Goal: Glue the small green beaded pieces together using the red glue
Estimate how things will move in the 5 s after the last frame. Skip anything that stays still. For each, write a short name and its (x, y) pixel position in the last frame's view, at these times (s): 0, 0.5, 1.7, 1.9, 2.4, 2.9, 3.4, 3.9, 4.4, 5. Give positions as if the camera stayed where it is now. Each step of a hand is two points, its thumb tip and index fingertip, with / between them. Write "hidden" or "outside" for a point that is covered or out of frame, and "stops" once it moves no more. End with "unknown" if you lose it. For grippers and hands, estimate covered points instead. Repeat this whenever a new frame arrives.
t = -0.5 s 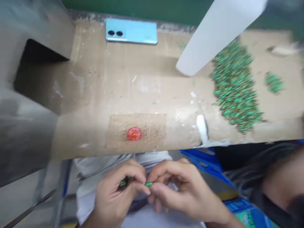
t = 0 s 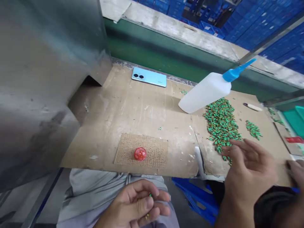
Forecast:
bunch of green beaded pieces: hidden hidden (133, 193) (130, 192) (125, 194) (119, 195) hidden hidden hidden hidden
tiny green pin part: hidden hidden hidden hidden hidden hidden (141, 155) (140, 155) (161, 154) (167, 160)
right hand: (225, 144)/(234, 139) (163, 129)/(160, 129) (154, 185)/(150, 188) (151, 191)/(147, 193) (151, 188)/(145, 190) (146, 181)/(141, 188) (145, 155)/(143, 160) (144, 155)/(142, 160) (163, 156)/(161, 160) (170, 160)/(169, 165)

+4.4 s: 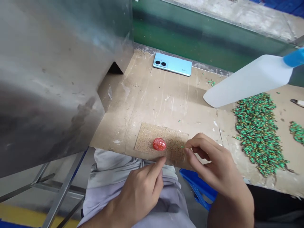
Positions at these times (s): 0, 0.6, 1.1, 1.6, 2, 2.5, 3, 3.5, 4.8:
bunch of green beaded pieces: hidden hidden hidden hidden (168, 182) (160, 194) (155, 182) (150, 186) hidden
green and gold beaded piece: hidden hidden hidden hidden hidden (164, 176) (165, 192) (172, 196) (174, 197)
tiny green pin part: (183, 147) (186, 154) (186, 153) (185, 154) (192, 155) (185, 176) (185, 184) (173, 193) hidden
left hand: (158, 171)/(167, 159) (172, 174)/(183, 162) (170, 173)/(181, 161) (170, 173)/(181, 161) (174, 179)/(184, 170) (165, 173)/(172, 177) (169, 196)/(168, 190) (172, 200)/(174, 190) (174, 198)/(174, 201)
right hand: (186, 149)/(184, 153) (190, 154)/(189, 158) (191, 154)/(189, 158) (191, 155)/(188, 160) (195, 156)/(195, 161) (186, 176)/(186, 182) (183, 183)/(185, 188) (172, 193)/(177, 201) (173, 201)/(173, 203)

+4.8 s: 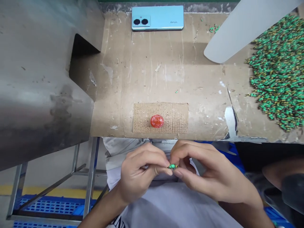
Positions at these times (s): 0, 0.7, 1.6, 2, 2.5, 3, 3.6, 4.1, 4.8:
bunch of green beaded pieces: hidden hidden (148, 166) (149, 166) (147, 163) (150, 161) (154, 157) hidden hidden
green and gold beaded piece: (172, 167) (170, 165) (168, 168) (168, 167) (168, 167) (167, 168) (236, 113) hidden hidden
left hand: (172, 167)/(172, 170) (166, 165)/(174, 165) (164, 166)/(170, 170) (163, 166)/(171, 170) (172, 171)/(164, 168) (176, 177)/(152, 174) (158, 149)/(173, 136) (153, 152)/(175, 139) (150, 166)/(166, 140)
right hand: (172, 170)/(172, 172) (176, 169)/(172, 171) (180, 171)/(169, 177) (180, 172)/(170, 177) (172, 168)/(168, 169) (167, 178)/(169, 174) (240, 115)/(243, 116) (190, 140)/(192, 140) (169, 147)/(171, 155)

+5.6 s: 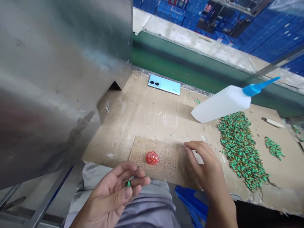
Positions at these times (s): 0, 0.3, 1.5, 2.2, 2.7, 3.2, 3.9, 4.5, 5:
bunch of green beaded pieces: (128, 183) (128, 187) (136, 190) (131, 191) hidden hidden hidden hidden hidden
tiny green pin part: (171, 134) (169, 142) (152, 196) (160, 167) (156, 160) (156, 161) (176, 166) (175, 167) (187, 181)
left hand: (136, 187)/(132, 169) (134, 170)/(136, 166) (150, 195)/(149, 206) (143, 182)/(149, 190) (142, 182)/(151, 165) (142, 181)/(150, 165) (158, 186)/(167, 173) (158, 187)/(167, 173) (161, 194)/(167, 196)
right hand: (187, 149)/(183, 146) (173, 134)/(170, 136) (156, 203)/(151, 202) (161, 170)/(160, 176) (157, 161)/(156, 168) (157, 162)/(157, 169) (180, 167)/(179, 174) (180, 167)/(180, 174) (186, 184)/(187, 190)

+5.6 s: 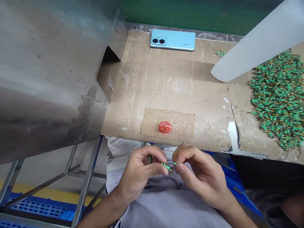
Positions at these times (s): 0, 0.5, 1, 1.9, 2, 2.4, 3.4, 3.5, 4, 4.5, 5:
green and gold beaded piece: (167, 167) (165, 171) (166, 172) (166, 173) (167, 175) (162, 174) (162, 170) stops
left hand: (173, 171)/(165, 164) (174, 177)/(169, 170) (174, 174)/(167, 173) (173, 181)/(164, 176) (174, 184)/(164, 177) (166, 190)/(157, 176) (165, 188)/(157, 170) (166, 190)/(157, 170) (170, 194)/(156, 172) (172, 196)/(158, 174) (170, 193)/(158, 173)
right hand: (175, 164)/(178, 169) (167, 168)/(169, 173) (168, 170)/(168, 176) (166, 179)/(165, 179) (166, 178)/(165, 179) (163, 178)/(165, 183) (161, 173)/(161, 172) (161, 174)/(162, 172) (164, 176)/(162, 175) (164, 178)/(163, 177) (165, 177)/(161, 175)

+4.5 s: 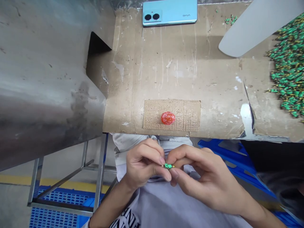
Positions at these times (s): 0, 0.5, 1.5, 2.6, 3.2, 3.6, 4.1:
green and gold beaded piece: (168, 166) (168, 165) (168, 167) (169, 165) (172, 164) (171, 164) (172, 156)
left hand: (179, 191)/(163, 168) (177, 188)/(163, 168) (177, 178)/(164, 167) (164, 162)/(168, 169) (166, 162)/(178, 162) (164, 161)/(179, 168) (168, 160)/(176, 163)
right hand: (170, 171)/(168, 171) (171, 171)/(166, 169) (172, 167)/(166, 170) (182, 169)/(172, 177) (178, 164)/(173, 167) (179, 166)/(174, 173) (175, 158)/(175, 158)

